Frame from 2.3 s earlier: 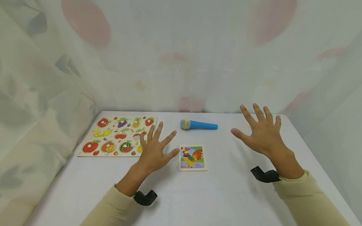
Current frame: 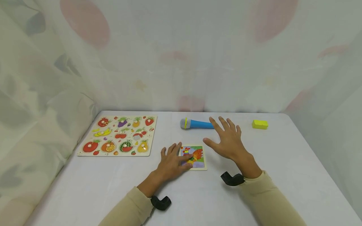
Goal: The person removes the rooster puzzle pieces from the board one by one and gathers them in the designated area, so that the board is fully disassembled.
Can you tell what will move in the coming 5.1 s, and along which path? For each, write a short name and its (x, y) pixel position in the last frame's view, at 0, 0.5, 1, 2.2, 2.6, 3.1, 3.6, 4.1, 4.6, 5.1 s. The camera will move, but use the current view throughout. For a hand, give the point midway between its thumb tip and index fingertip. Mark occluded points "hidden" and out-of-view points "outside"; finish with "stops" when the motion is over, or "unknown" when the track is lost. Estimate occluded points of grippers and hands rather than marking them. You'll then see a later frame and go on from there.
jigsaw piece with rooster head and red dot: (186, 151) (186, 151) (186, 151) (186, 151) (185, 150) (185, 150) (185, 151) (185, 151) (187, 147) (199, 142)

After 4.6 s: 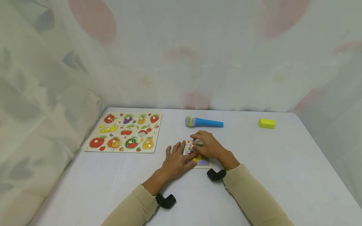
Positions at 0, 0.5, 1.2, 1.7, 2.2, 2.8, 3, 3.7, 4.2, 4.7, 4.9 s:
jigsaw piece with rooster head and red dot: (192, 145) (204, 140) (221, 138) (234, 139) (239, 140) (235, 142) stops
right hand: (188, 142) (200, 139) (219, 136) (232, 137) (239, 138) (234, 140) (233, 140) (233, 136) (222, 134) (207, 136) (202, 137)

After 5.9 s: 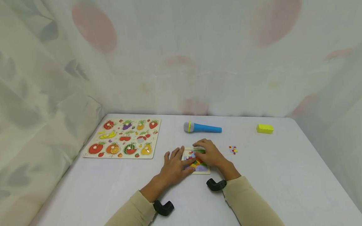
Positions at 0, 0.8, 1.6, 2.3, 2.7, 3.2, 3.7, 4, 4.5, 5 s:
light blue jigsaw piece: (195, 153) (194, 153) (195, 152) (196, 150) (200, 148) (209, 145) (223, 144) (230, 143) (239, 144) (248, 145)
right hand: (190, 150) (190, 154) (191, 153) (192, 148) (197, 146) (207, 144) (221, 144) (229, 143) (239, 144) (248, 145)

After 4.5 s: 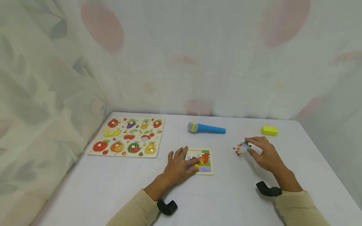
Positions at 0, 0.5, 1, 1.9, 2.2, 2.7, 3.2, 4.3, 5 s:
light blue jigsaw piece: (244, 146) (253, 147) (253, 149) stops
right hand: (243, 146) (252, 147) (252, 149) (247, 144) (238, 142) (218, 143) (205, 146) (199, 155) (200, 155)

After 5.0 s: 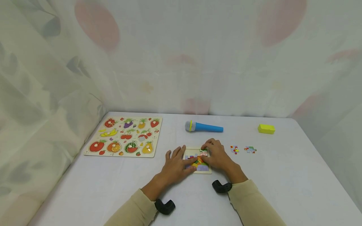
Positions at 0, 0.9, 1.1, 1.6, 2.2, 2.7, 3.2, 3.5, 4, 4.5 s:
green and orange jigsaw piece: (204, 152) (205, 150) (207, 150) (216, 145) (237, 142) (253, 143) (261, 146) (264, 147) (266, 150) (266, 149)
right hand: (197, 154) (201, 148) (204, 147) (213, 145) (237, 143) (253, 144) (261, 146) (263, 147) (265, 150) (267, 149)

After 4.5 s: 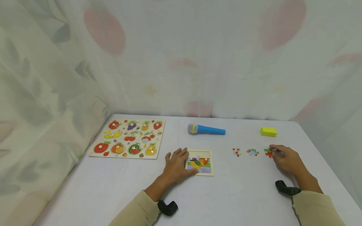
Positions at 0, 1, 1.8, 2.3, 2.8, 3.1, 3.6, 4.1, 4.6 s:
right hand: (269, 152) (245, 142) (212, 143) (197, 148) (191, 152) (190, 155) (188, 160) stops

